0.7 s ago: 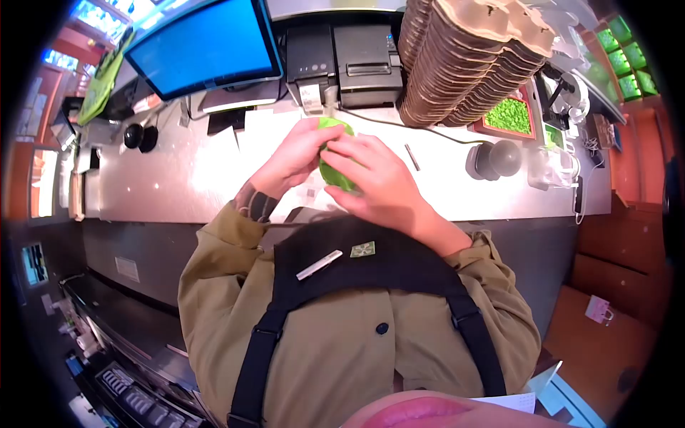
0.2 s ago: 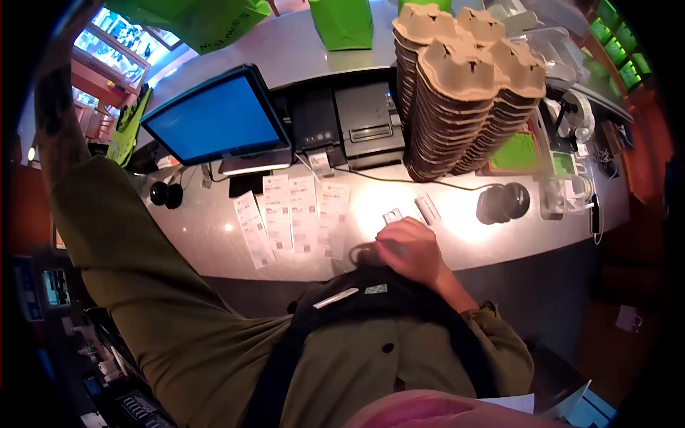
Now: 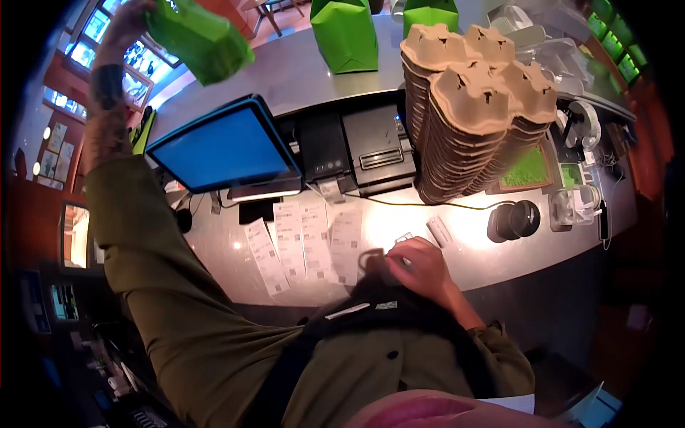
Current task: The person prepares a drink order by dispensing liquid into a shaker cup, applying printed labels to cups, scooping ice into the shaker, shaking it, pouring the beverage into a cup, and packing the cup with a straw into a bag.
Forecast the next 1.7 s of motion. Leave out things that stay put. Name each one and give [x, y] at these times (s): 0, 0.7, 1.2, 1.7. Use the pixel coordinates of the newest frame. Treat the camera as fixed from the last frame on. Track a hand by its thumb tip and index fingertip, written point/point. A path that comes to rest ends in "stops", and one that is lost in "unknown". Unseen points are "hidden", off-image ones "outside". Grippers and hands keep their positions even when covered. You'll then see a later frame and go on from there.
green takeaway bag: [200, 41] [220, 69] [202, 93] hidden
left hand: [135, 4]/outside [197, 42]/[192, 49] [163, 196]/[157, 187] [394, 390]/[395, 390]
right hand: [392, 261]/[394, 256] [367, 241]/[368, 235] [366, 274]/[365, 265] [348, 279]/[345, 266]

